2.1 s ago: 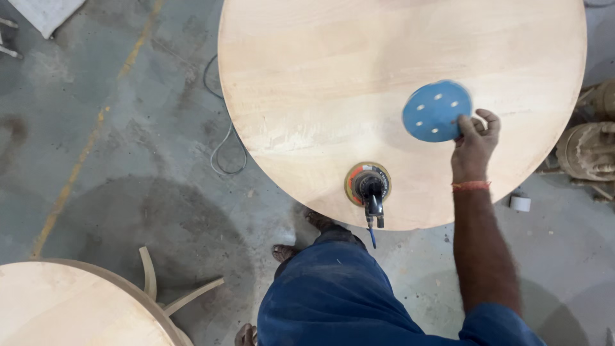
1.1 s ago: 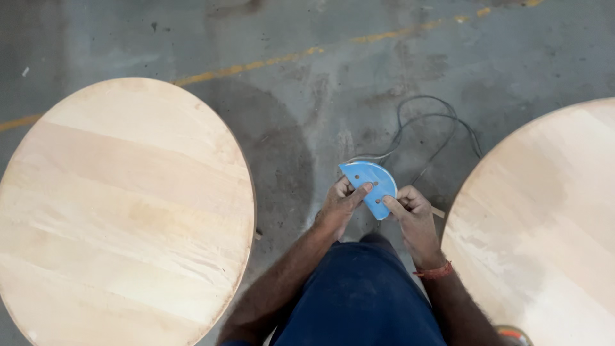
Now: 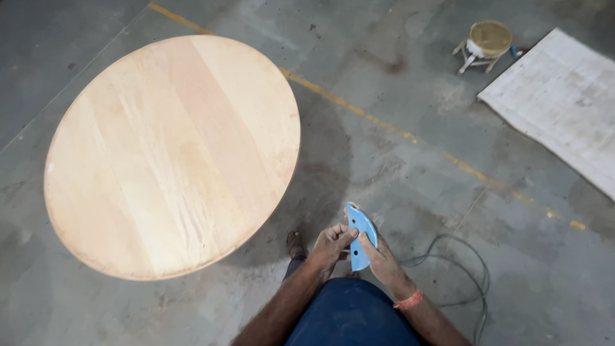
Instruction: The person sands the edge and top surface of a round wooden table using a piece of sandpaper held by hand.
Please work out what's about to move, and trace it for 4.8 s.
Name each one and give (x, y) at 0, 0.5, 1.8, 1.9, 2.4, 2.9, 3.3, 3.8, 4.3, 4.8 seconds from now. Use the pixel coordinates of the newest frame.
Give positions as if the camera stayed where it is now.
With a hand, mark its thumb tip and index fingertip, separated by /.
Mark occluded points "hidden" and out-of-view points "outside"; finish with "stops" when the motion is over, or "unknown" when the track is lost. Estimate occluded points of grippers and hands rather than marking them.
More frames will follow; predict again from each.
blue sandpaper disc: (361, 235) (331, 187) (299, 170) (303, 158) (298, 170) (298, 147) (292, 120) (293, 123) (299, 138) (299, 160)
left hand: (356, 229)/(358, 235) (328, 189)/(333, 195) (288, 111)/(282, 97) stops
right hand: (360, 232)/(354, 207) (326, 177)/(328, 164) (297, 170)/(302, 166) (300, 159)/(304, 153) (297, 167)/(295, 167) (293, 151)/(299, 140) (290, 121)/(292, 116) (291, 125)/(292, 121) (293, 141)/(299, 130) (299, 160)/(297, 158)

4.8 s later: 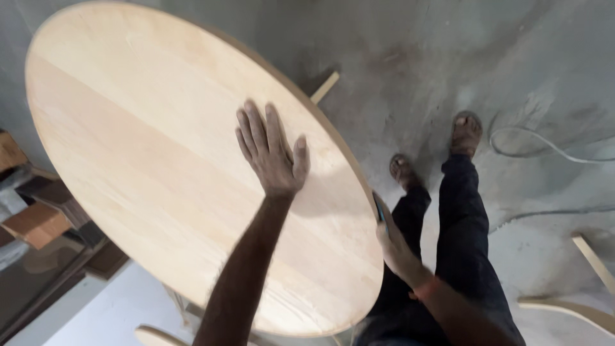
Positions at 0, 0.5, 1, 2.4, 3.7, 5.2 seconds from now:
blue sandpaper disc: (379, 210) (371, 199) (316, 136) (362, 206) (343, 176) (152, 26)
left hand: (300, 140)/(267, 111) (302, 140)/(268, 110) (301, 147)/(269, 112) (270, 138)/(241, 117) (263, 141)/(235, 121) (161, 88)/(135, 82)
right hand: (380, 224)/(371, 196) (364, 209)/(361, 176) (310, 153)/(322, 111) (347, 221)/(365, 181) (333, 185)/(342, 142) (159, 43)/(130, 4)

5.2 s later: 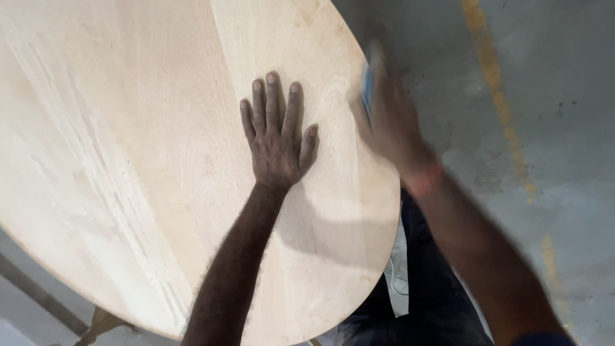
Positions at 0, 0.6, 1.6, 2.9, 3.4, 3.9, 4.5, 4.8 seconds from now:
blue sandpaper disc: (368, 86) (377, 107) (402, 158) (363, 70) outside outside outside outside
left hand: (312, 124)/(291, 85) (279, 86)/(238, 55) (280, 85)/(237, 54) (273, 73)/(230, 43) (276, 73)/(233, 41) outside outside outside
right hand: (352, 96)/(376, 52) (363, 115)/(376, 78) (400, 161)/(387, 136) (348, 97)/(355, 42) outside outside outside outside

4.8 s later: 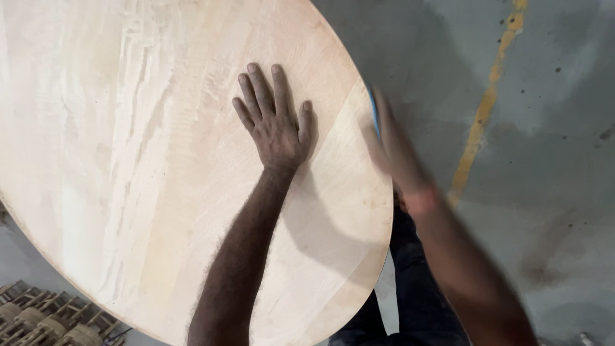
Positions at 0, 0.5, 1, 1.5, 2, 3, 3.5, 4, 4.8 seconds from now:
blue sandpaper disc: (375, 111) (344, 48) (385, 138) (400, 174) (337, 26) outside (334, 42) outside (357, 51)
left hand: (305, 103)/(271, 69) (306, 99)/(271, 66) (306, 100)/(272, 67) (304, 96)/(270, 62) (304, 98)/(267, 64) (211, 42)/(168, 26) (209, 45)/(168, 28) (206, 43)/(167, 26) (205, 42)/(166, 24)
right hand: (363, 124)/(370, 94) (350, 76)/(345, 61) (374, 144)/(377, 118) (396, 165)/(388, 145) (336, 46)/(345, 7) (284, 6)/outside (322, 53)/(320, 2) outside (342, 52)/(336, 33)

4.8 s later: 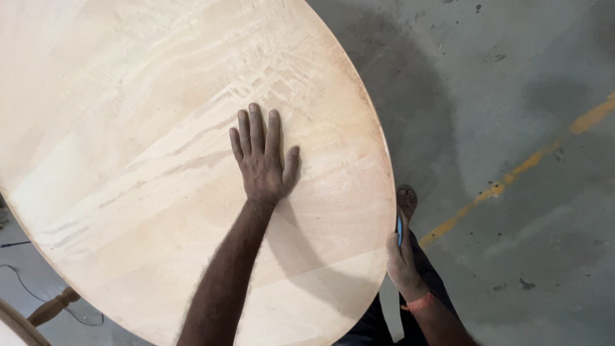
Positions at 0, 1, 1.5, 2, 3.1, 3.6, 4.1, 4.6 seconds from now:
blue sandpaper disc: (399, 230) (328, 11) (366, 101) (383, 116) outside (298, 9) (335, 47) outside
left hand: (294, 145)/(271, 110) (296, 145)/(270, 110) (300, 149)/(272, 112) (267, 74)/(231, 38) (258, 41)/(224, 9) (256, 43)/(223, 11) (254, 38)/(219, 4) (255, 43)/(218, 5)
right hand: (389, 225)/(391, 197) (333, 36)/(327, 11) (356, 107)/(366, 67) (364, 128)/(363, 98) outside (291, 27)/outside (326, 58)/(319, 16) outside

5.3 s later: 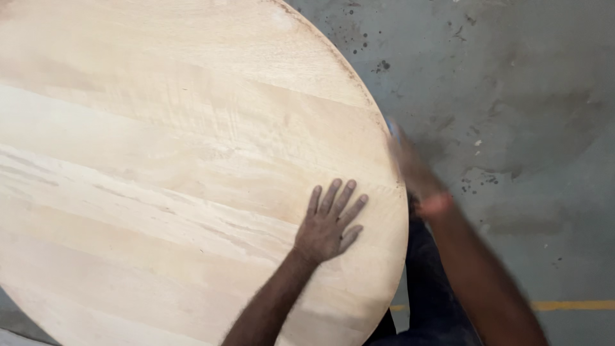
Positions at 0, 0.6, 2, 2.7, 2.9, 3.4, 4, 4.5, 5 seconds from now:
blue sandpaper disc: (393, 132) (368, 92) (359, 68) (324, 44) (382, 121) (296, 9) outside outside (302, 6)
left hand: (363, 225)/(366, 191) (328, 100)/(310, 62) (326, 96)/(308, 62) (288, 85)/(245, 67) (286, 85)/(242, 71) (289, 87)/(242, 71) (288, 82)/(243, 64) (176, 19)/(128, 13) (173, 22)/(127, 15)
right hand: (383, 150)/(385, 126) (367, 98)/(358, 77) (354, 73)/(341, 54) (317, 56)/(318, 13) (357, 119)/(359, 81) (289, 24)/outside outside outside (293, 15)/(281, 1)

